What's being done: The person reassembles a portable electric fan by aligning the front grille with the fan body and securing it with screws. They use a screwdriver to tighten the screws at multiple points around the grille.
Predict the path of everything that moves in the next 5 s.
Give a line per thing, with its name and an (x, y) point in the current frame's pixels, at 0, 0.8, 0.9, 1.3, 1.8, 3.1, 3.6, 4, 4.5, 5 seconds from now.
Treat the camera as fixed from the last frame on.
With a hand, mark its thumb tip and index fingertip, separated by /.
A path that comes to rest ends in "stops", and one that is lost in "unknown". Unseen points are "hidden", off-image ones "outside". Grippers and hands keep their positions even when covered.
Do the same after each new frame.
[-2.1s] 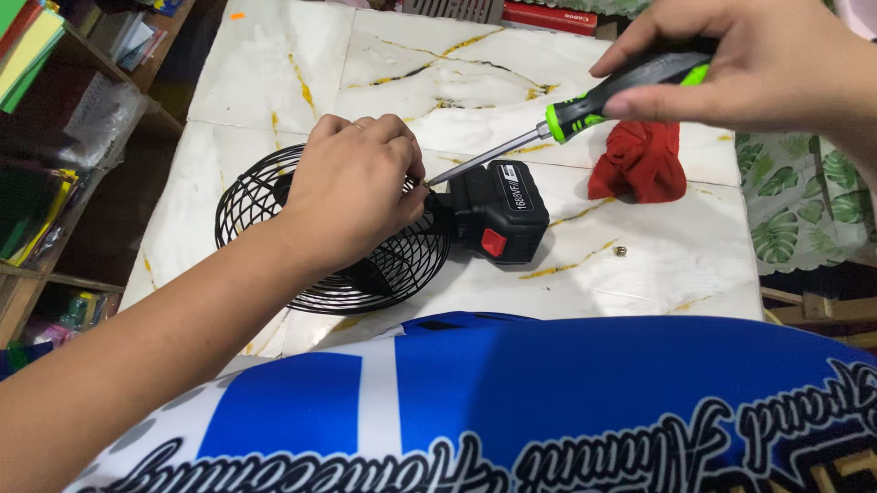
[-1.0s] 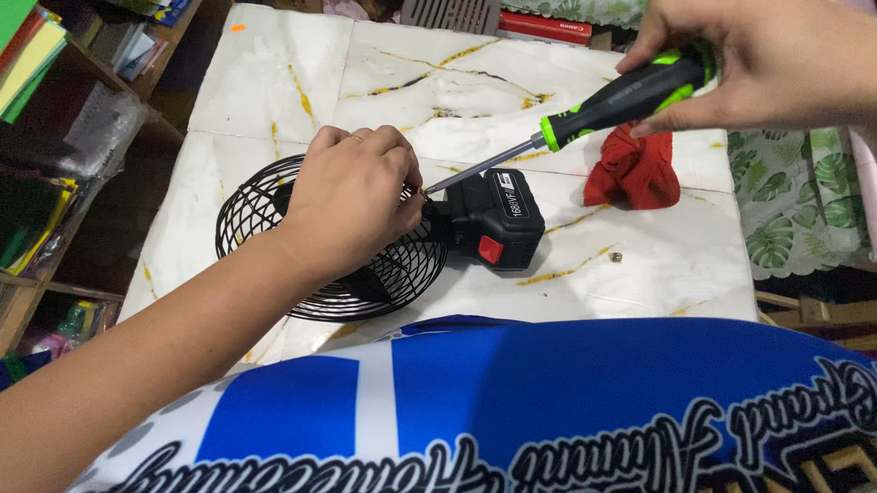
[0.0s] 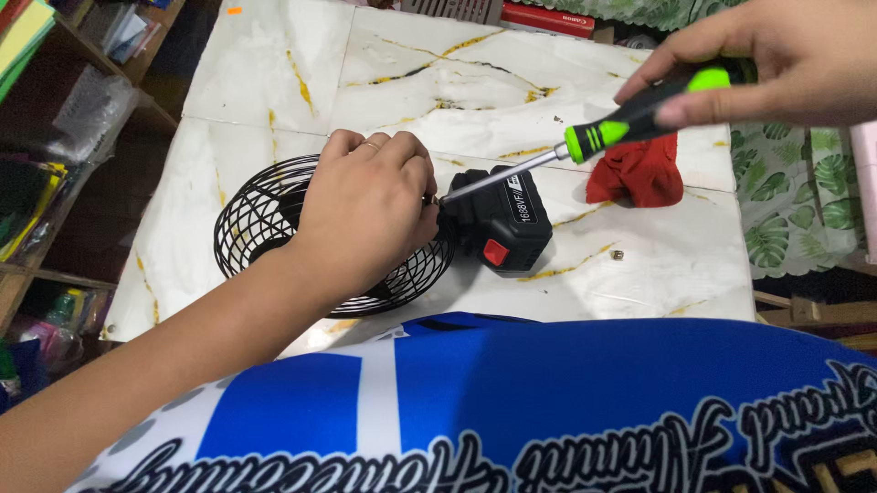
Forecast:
green and black screwdriver: (592, 138) (597, 153) (594, 147) (592, 161) (583, 159) (570, 193) (577, 162) (578, 153) (580, 151) (567, 176)
right hand: (663, 127)/(635, 108) (647, 173)/(640, 125) (644, 166)/(634, 112) (643, 123)/(627, 103) (637, 143)/(618, 122) (630, 221)/(618, 166) (633, 151)/(618, 150) (634, 171)/(632, 139) (638, 169)/(630, 124) (615, 168)/(608, 158)

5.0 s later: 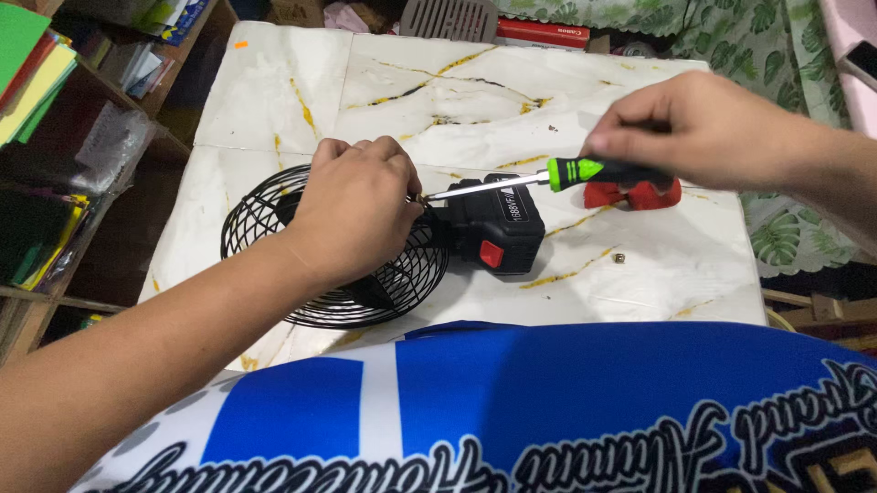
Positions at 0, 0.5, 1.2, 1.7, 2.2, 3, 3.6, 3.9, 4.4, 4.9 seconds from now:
green and black screwdriver: (562, 173) (568, 133) (570, 130) (564, 117) (569, 169) (576, 132) (576, 160) (571, 158) (568, 114) (579, 158)
right hand: (607, 161)/(601, 153) (617, 130)/(596, 92) (627, 123)/(630, 85) (638, 121)/(626, 65) (629, 192)/(614, 135) (623, 117)/(625, 65) (643, 146)/(644, 127) (640, 179)/(625, 110) (632, 109)/(615, 55) (639, 138)/(645, 141)

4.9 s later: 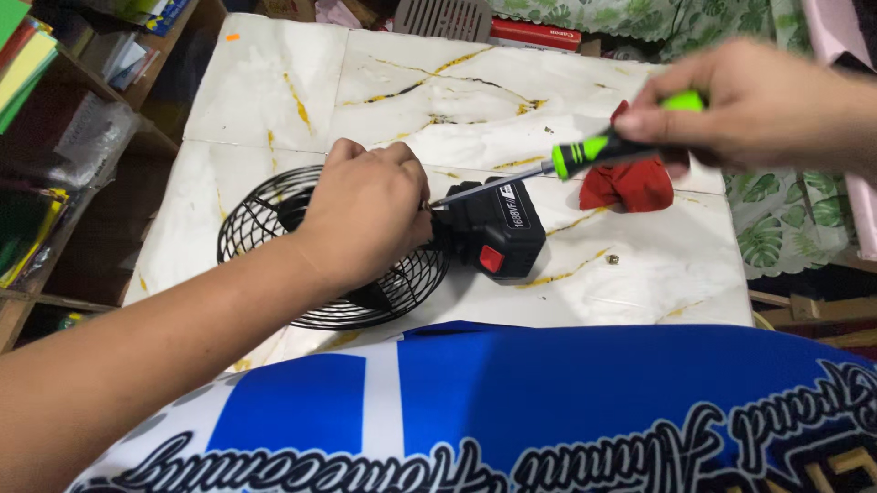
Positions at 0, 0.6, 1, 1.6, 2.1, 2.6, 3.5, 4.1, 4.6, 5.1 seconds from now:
left hand: (415, 219)/(406, 209) (416, 219)/(411, 209) (414, 217)/(408, 206) (412, 220)/(410, 207) (417, 228)/(411, 212) (426, 221)/(422, 215) (415, 214)/(412, 210) stops
right hand: (636, 138)/(640, 142) (626, 172)/(641, 146) (640, 201)/(622, 143) (636, 157)/(622, 125) (679, 170)/(653, 117) (678, 163)/(654, 110) (625, 174)/(631, 105) (657, 169)/(661, 118) (658, 189)/(624, 121) (639, 174)/(653, 131)

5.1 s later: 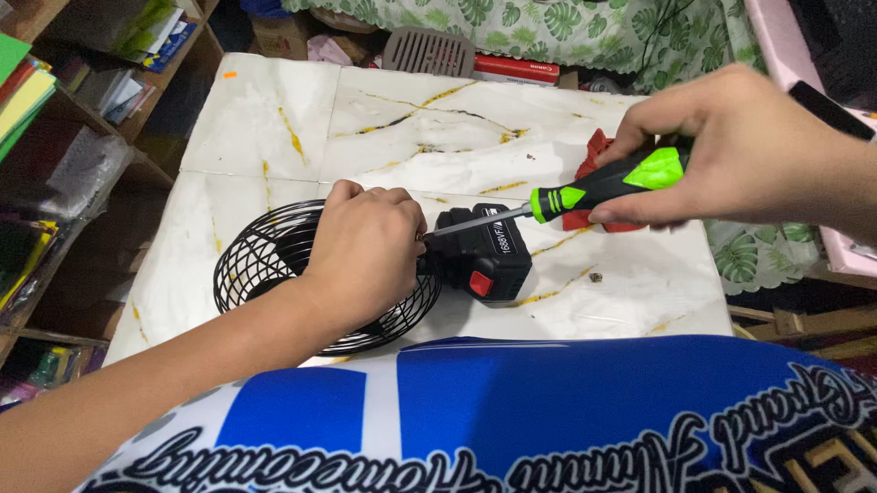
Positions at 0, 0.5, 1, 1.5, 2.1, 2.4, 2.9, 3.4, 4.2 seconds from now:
green and black screwdriver: (555, 201) (553, 195) (555, 187) (557, 204) (561, 197) (563, 224) (559, 217) (550, 221) (551, 216)
left hand: (413, 251)/(408, 242) (418, 246)/(413, 240) (413, 255)/(410, 248) (420, 257)/(411, 245) (414, 253)/(411, 246) (415, 268)/(419, 227) (419, 266)/(416, 257) (415, 259)/(407, 254) (411, 255)/(409, 247)
right hand: (611, 212)/(621, 174) (614, 211)/(584, 166) (587, 191)/(595, 156) (627, 221)/(612, 180) (592, 186)/(592, 186) (612, 257)/(599, 214) (621, 237)/(589, 187) (586, 242)/(588, 209) (608, 243)/(581, 187)

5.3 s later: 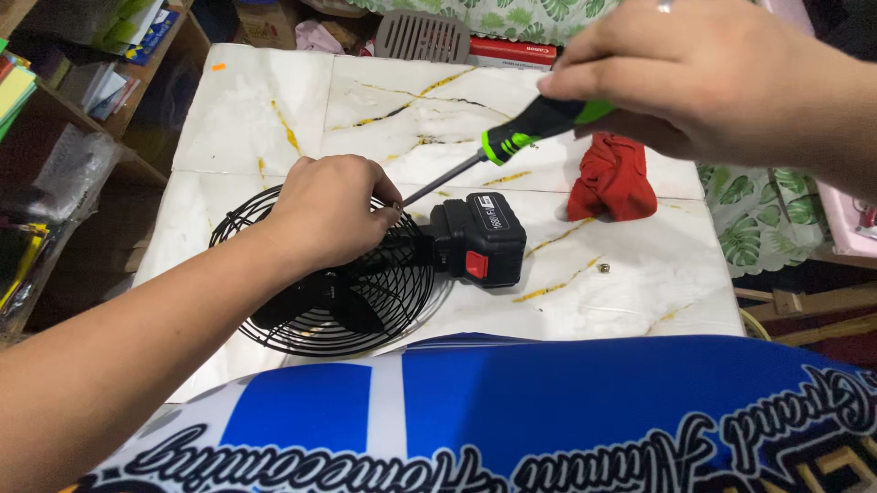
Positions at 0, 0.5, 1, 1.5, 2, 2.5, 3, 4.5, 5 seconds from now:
green and black screwdriver: (510, 138) (509, 143) (572, 223) (563, 253) (456, 220) (407, 179) (414, 137) (444, 154) (452, 143)
black portable fan with wire grille: (370, 263) (373, 269) (381, 291) (376, 291) (360, 283) (358, 254) (365, 234) (386, 240) (392, 241)
left hand: (390, 216)/(387, 210) (395, 221)/(389, 213) (379, 288)/(418, 210) (389, 298)/(423, 216) (390, 281)/(406, 200) (311, 222)/(295, 176) (334, 183)/(330, 136) (393, 206)/(396, 163) (410, 214)/(413, 187)
right hand: (600, 128)/(557, 82) (555, 100)/(574, 102) (634, 246)/(633, 216) (605, 275)/(605, 249) (436, 275)/(433, 241) (391, 219)/(406, 203) (398, 188)/(413, 180) (432, 199)/(430, 187) (441, 185)/(446, 168)

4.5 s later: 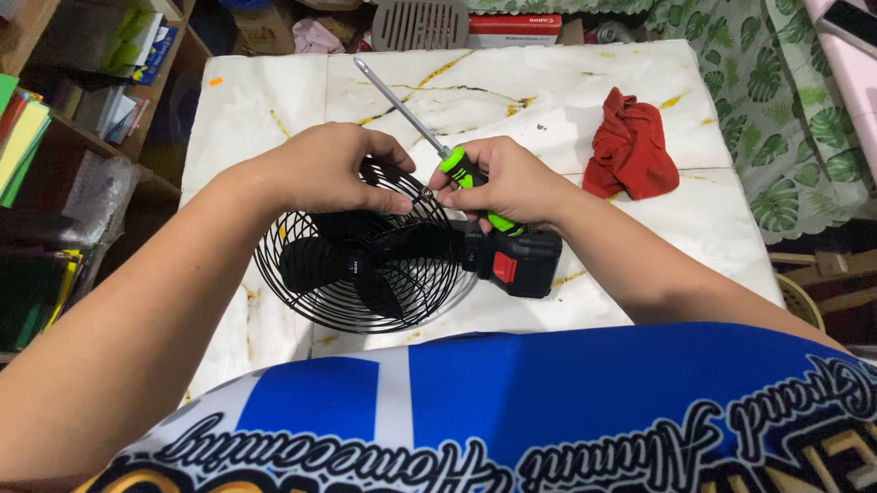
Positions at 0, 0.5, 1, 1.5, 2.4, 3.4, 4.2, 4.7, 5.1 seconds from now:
green and black screwdriver: (449, 157) (456, 146) (581, 190) (579, 175) (573, 163) (583, 175) (567, 161) (569, 163) (565, 154)
black portable fan with wire grille: (400, 249) (407, 249) (411, 249) (415, 252) (413, 230) (415, 243) (409, 249) (414, 248) (416, 247)
left hand: (404, 216)/(403, 171) (422, 221)/(421, 193) (431, 214)/(428, 195) (428, 210)/(427, 192) (419, 121)/(402, 130) (428, 208)/(427, 190) stops
right hand: (442, 203)/(439, 191) (450, 189)/(453, 170) (601, 222)/(584, 176) (624, 199)/(605, 149) (568, 175)/(567, 198) (591, 206)/(603, 212) (616, 186)/(594, 138) (617, 183)/(593, 139) (624, 167)/(618, 141)

